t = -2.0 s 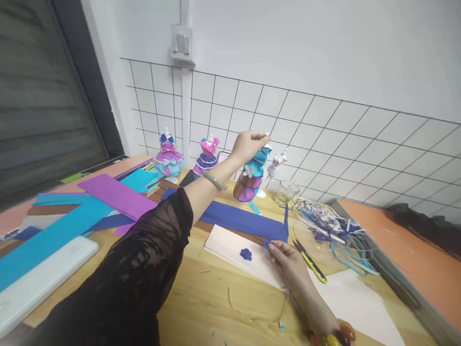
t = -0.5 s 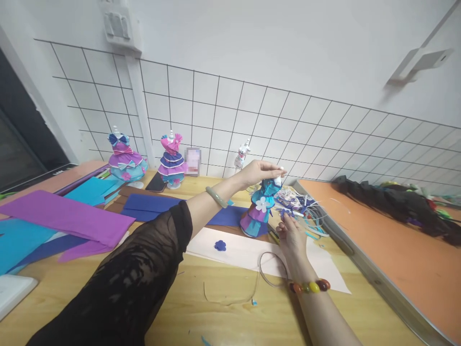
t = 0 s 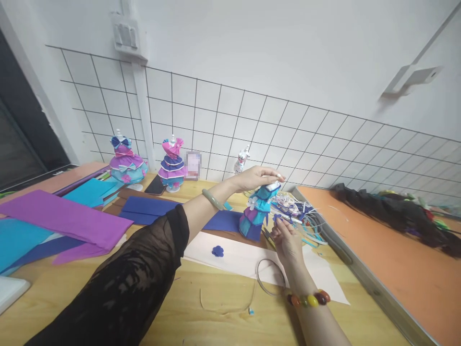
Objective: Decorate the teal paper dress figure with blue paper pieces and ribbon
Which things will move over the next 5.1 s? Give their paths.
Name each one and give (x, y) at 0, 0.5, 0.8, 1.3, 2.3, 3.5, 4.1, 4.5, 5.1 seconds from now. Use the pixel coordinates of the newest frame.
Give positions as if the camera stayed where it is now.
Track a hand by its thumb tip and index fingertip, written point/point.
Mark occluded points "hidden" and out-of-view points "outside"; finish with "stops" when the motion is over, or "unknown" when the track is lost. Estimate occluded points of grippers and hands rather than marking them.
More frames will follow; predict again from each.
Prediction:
lobed blue paper flower: (277, 219) (275, 220) (275, 220) (275, 220) (264, 251) stops
left hand: (281, 181)/(286, 183) (283, 180)/(278, 184) (283, 178)/(279, 184) (283, 179)/(284, 176) (278, 177)/(281, 173) (262, 183)/(261, 176) (255, 220)/(250, 220) (251, 219)/(248, 219) (251, 222)/(250, 219)
right hand: (278, 221)/(279, 222) (275, 222)/(277, 222) (275, 221)/(276, 222) (275, 222)/(276, 222) (277, 219)/(274, 220) (266, 212)/(261, 206) (269, 208)/(266, 203) (264, 214)/(262, 207) (261, 216)/(260, 208)

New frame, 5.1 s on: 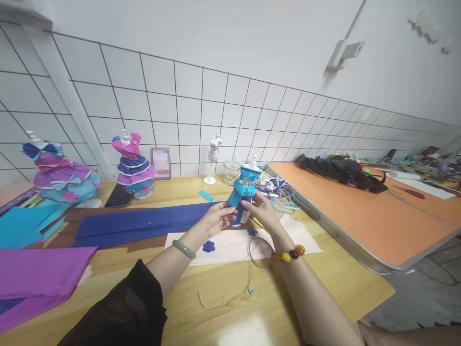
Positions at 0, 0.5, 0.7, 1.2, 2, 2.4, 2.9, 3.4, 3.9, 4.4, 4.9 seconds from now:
teal paper dress figure: (244, 192) (244, 192) (244, 192) (245, 191) (245, 191) (244, 192) (245, 191) (253, 189) (261, 191) (262, 191) (255, 189)
right hand: (244, 202)/(242, 194) (244, 201)/(241, 194) (244, 201)/(240, 194) (244, 201)/(241, 195) (244, 200)/(240, 194) (243, 202)/(240, 196) (243, 202)/(241, 198) (250, 197)/(250, 197) (265, 191)/(263, 193) (267, 191)/(266, 192) (259, 192)/(256, 192)

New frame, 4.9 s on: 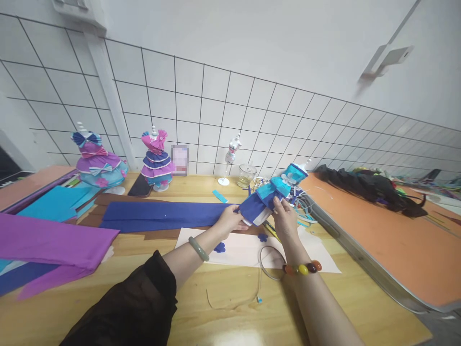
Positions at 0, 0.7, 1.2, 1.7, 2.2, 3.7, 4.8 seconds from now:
teal paper dress figure: (272, 195) (251, 172) (254, 174) (259, 171) (263, 171) (261, 168) (262, 172)
left hand: (250, 213)/(247, 210) (244, 206)/(248, 203) (244, 208)/(248, 205) (238, 204)/(248, 205) (241, 197)/(250, 202) (245, 205)/(248, 202) (169, 242)/(179, 238)
right hand: (276, 199)/(272, 198) (257, 208)/(254, 205) (253, 212)/(253, 214) (259, 207)/(258, 206) (257, 208)/(255, 205) (257, 206)/(257, 203) (255, 211)/(256, 208)

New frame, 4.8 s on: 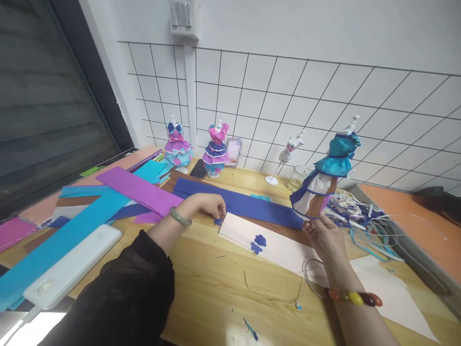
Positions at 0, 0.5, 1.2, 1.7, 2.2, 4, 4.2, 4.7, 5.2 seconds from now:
teal paper dress figure: (328, 175) (333, 176) (334, 176) (337, 175) (343, 177) (337, 180) (328, 172) (307, 173) (257, 159)
rounded blue paper flower: (260, 240) (260, 240) (260, 240) (260, 240) (260, 240) (252, 219) stops
small blue paper flower: (218, 221) (218, 221) (218, 222) (226, 216) (263, 241) (252, 218) stops
left hand: (218, 218)/(224, 218) (217, 220)/(220, 218) (219, 219)/(219, 219) (230, 213)/(228, 214) (262, 240)/(266, 235) (251, 219)/(256, 211) stops
right hand: (308, 216)/(310, 213) (308, 216)/(311, 212) (308, 216)/(311, 213) (309, 216)/(312, 212) (311, 216)/(314, 214) (303, 215)/(305, 212) (303, 211)/(307, 207) (288, 202)/(291, 197) (256, 181)/(255, 180)

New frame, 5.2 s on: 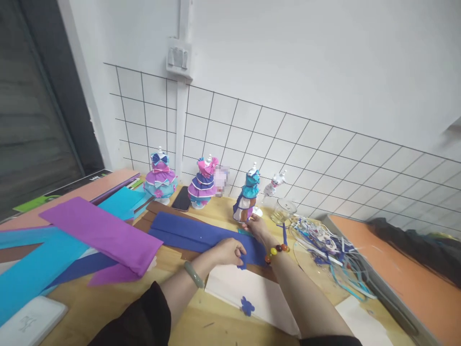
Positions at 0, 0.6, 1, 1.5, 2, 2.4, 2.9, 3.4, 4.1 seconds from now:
rounded blue paper flower: (243, 264) (242, 265) (242, 264) (243, 265) (242, 265) (244, 264) hidden hidden (264, 273)
lobed blue paper flower: (247, 307) (247, 307) (247, 307) (247, 307) (247, 307) (247, 307) (248, 304) (254, 282) (262, 276)
small blue paper flower: (243, 263) (242, 264) (242, 263) (242, 264) (242, 264) (244, 262) hidden hidden (262, 272)
left hand: (242, 266)/(245, 257) (243, 266)/(245, 256) (242, 267)/(244, 256) (242, 266)/(244, 256) (243, 265)/(244, 259) (248, 263)/(245, 259) (248, 263)/(244, 257) (251, 264)/(249, 257) (261, 274)/(266, 255)

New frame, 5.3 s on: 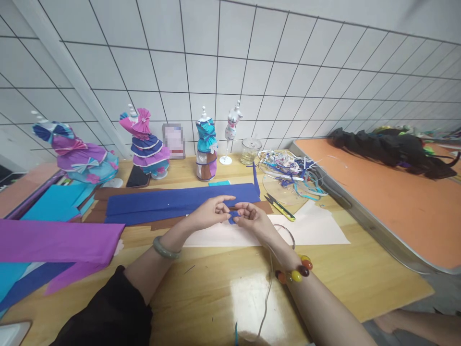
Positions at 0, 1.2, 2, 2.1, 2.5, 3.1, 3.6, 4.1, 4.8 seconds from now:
rounded blue paper flower: (233, 217) (231, 215) (225, 204) (226, 204) (236, 210) (227, 206) (227, 206) hidden hidden
lobed blue paper flower: (233, 218) (232, 216) (226, 204) (226, 205) (236, 211) (228, 207) (228, 207) hidden hidden
small blue paper flower: (233, 216) (231, 215) (225, 204) (226, 204) (236, 210) (227, 206) (227, 206) hidden hidden
thin brown looped ribbon: (271, 255) (271, 255) (271, 255) (271, 255) (271, 255) (271, 255) (271, 255) (269, 250) (250, 244)
left hand: (233, 217)/(236, 199) (208, 195)/(213, 193) (214, 203)/(219, 201) (216, 205)/(221, 202) (219, 209)/(224, 205) (217, 208)/(226, 207) (218, 204)/(222, 201) (217, 205)/(222, 202) (259, 236)/(256, 219)
right hand: (235, 219)/(236, 207) (234, 213)/(236, 206) (229, 202)/(232, 197) (229, 201)/(233, 197) (237, 202)/(242, 199) (291, 212)/(290, 212) (287, 207)/(285, 209) (281, 251)/(281, 259) (264, 231)/(260, 231)

